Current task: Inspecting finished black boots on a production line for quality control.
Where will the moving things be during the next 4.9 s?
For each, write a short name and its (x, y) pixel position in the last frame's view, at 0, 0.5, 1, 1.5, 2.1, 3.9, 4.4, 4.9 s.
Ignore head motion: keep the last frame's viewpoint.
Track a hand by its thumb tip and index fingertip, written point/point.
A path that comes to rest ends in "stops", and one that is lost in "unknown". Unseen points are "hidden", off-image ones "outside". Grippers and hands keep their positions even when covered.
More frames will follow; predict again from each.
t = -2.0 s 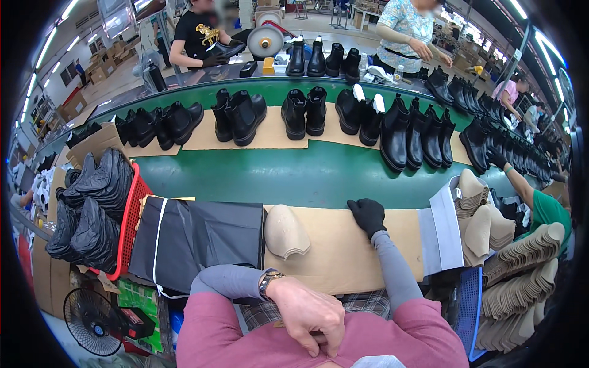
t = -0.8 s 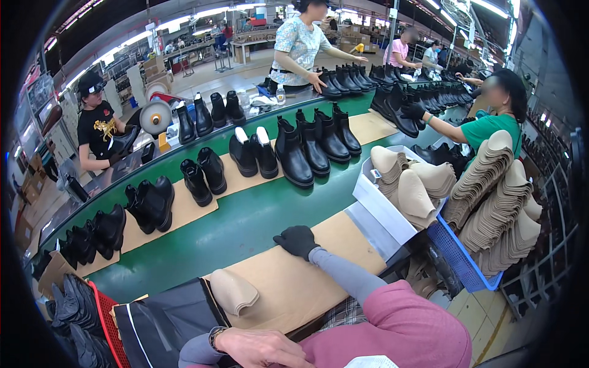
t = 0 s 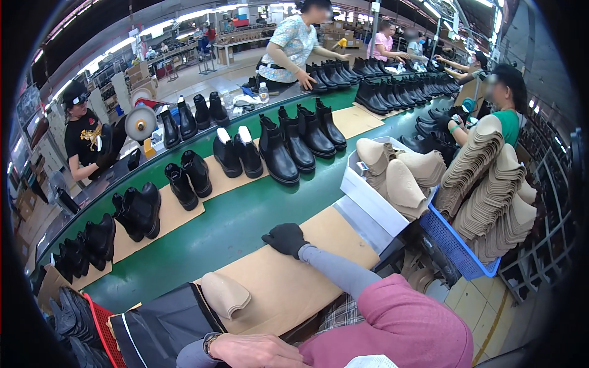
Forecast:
left hand: outside outside/(284, 353) outside outside outside unknown
right hand: (265, 237)/(275, 238) (267, 234)/(280, 236) (273, 230)/(285, 231) (270, 231)/(284, 232) (270, 230)/(284, 231) (266, 236)/(277, 236) (264, 238)/(276, 239) (263, 237)/(273, 240)

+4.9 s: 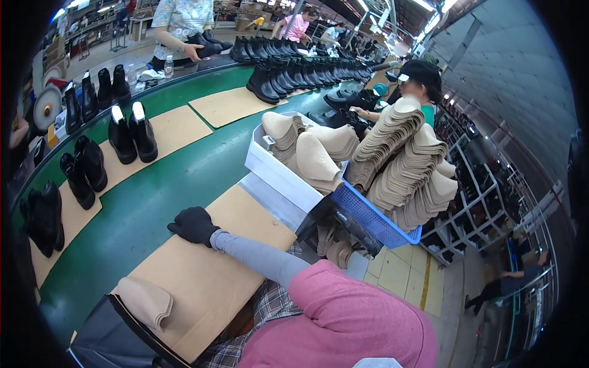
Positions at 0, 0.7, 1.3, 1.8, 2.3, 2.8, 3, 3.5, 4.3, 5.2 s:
right hand: (172, 226)/(183, 228) (169, 226)/(180, 228) (167, 226)/(174, 228) (166, 226)/(174, 228) (168, 226)/(174, 225) (168, 225)/(177, 227) (169, 227)/(175, 227) (170, 232)/(174, 222) (203, 269)/(201, 256) (201, 273)/(199, 258)

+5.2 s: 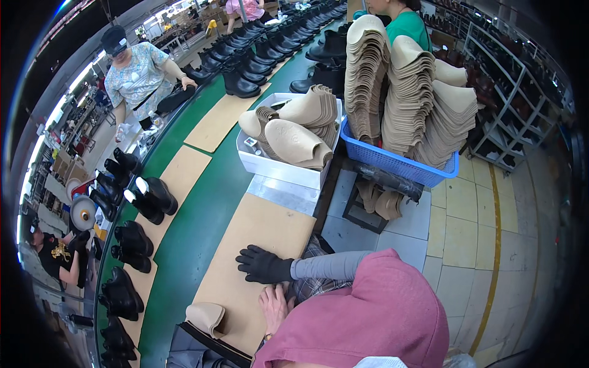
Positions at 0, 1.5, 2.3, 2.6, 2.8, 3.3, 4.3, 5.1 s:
left hand: (293, 299)/(280, 284) (289, 296)/(282, 284) (290, 294)/(283, 282) (290, 294)/(283, 283) (291, 294)/(284, 284) (292, 291)/(283, 279) outside/(373, 341) outside/(379, 326)
right hand: (248, 279)/(242, 268) (227, 259)/(222, 244) (221, 258)/(223, 242) (220, 257)/(222, 243) (222, 258)/(225, 243) (220, 259)/(222, 244) (225, 254)/(225, 241) (226, 252)/(226, 240)

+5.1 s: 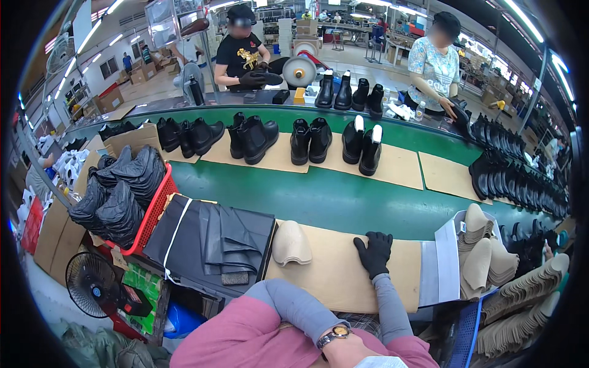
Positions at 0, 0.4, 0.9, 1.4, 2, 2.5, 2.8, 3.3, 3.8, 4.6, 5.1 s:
black ankle boot with white lining: (370, 152) (370, 152) (370, 152) (370, 152) (370, 152) (370, 152) (370, 152) (370, 152) (370, 152) (368, 152) (387, 161)
left hand: outside outside outside outside outside outside outside outside (376, 298)/(388, 284) (347, 301)/(350, 278) (345, 297)/(348, 275)
right hand: (357, 240)/(368, 236) (357, 239)/(369, 236) (357, 240)/(368, 236) (356, 240)/(368, 235) (357, 240)/(368, 236) (358, 240)/(369, 236) (357, 240)/(368, 236) (356, 239)/(367, 235) (356, 240)/(367, 234) (362, 145)/(377, 145) (402, 150)/(401, 153)

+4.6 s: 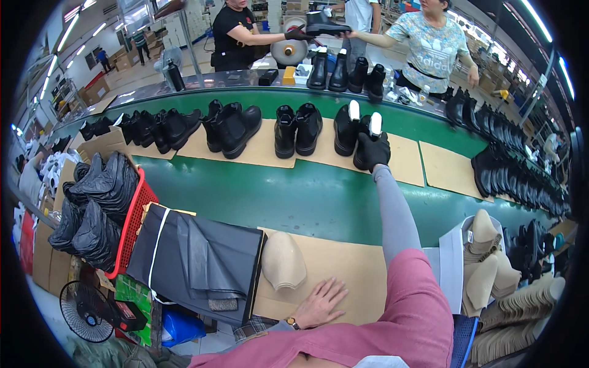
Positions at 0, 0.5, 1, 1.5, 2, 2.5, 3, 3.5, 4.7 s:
black ankle boot with white lining: (367, 141) (388, 153) (391, 266) (388, 273) (389, 272) (388, 273) (388, 273) (388, 274) (380, 279)
left hand: (345, 312)/(347, 289) (342, 307)/(346, 285) (335, 271)/(347, 256) (330, 270)/(349, 259) (330, 272)/(348, 258) (330, 272)/(347, 259) (328, 273)/(346, 259) (329, 273)/(346, 260) (344, 275)/(351, 262)
right hand: (362, 135)/(378, 135) (407, 143)/(405, 146) (442, 251)/(432, 242) (436, 268)/(425, 258) unknown

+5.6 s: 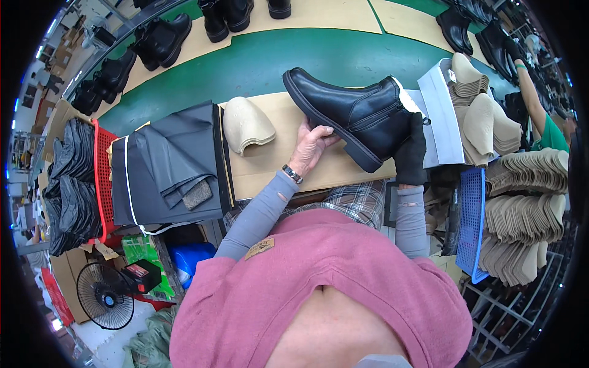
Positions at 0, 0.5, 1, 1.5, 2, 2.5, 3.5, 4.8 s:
black ankle boot with white lining: (359, 116) (361, 113) (346, 118) (341, 117) (327, 124) (307, 136) (340, 124) (357, 130)
left hand: (329, 128)/(324, 110) (332, 119)/(322, 103) (307, 113)/(316, 112) (303, 113)/(319, 110) (297, 118)/(319, 112) (309, 136)/(342, 138) (295, 138)/(324, 134) (327, 190)/(326, 178)
right hand: (419, 116)/(402, 106) (420, 111)/(402, 102) (381, 131)/(382, 106) (373, 138)/(374, 111) (349, 148)/(360, 119) (390, 111)/(389, 101) (410, 104)/(398, 97) (429, 106)/(416, 95)

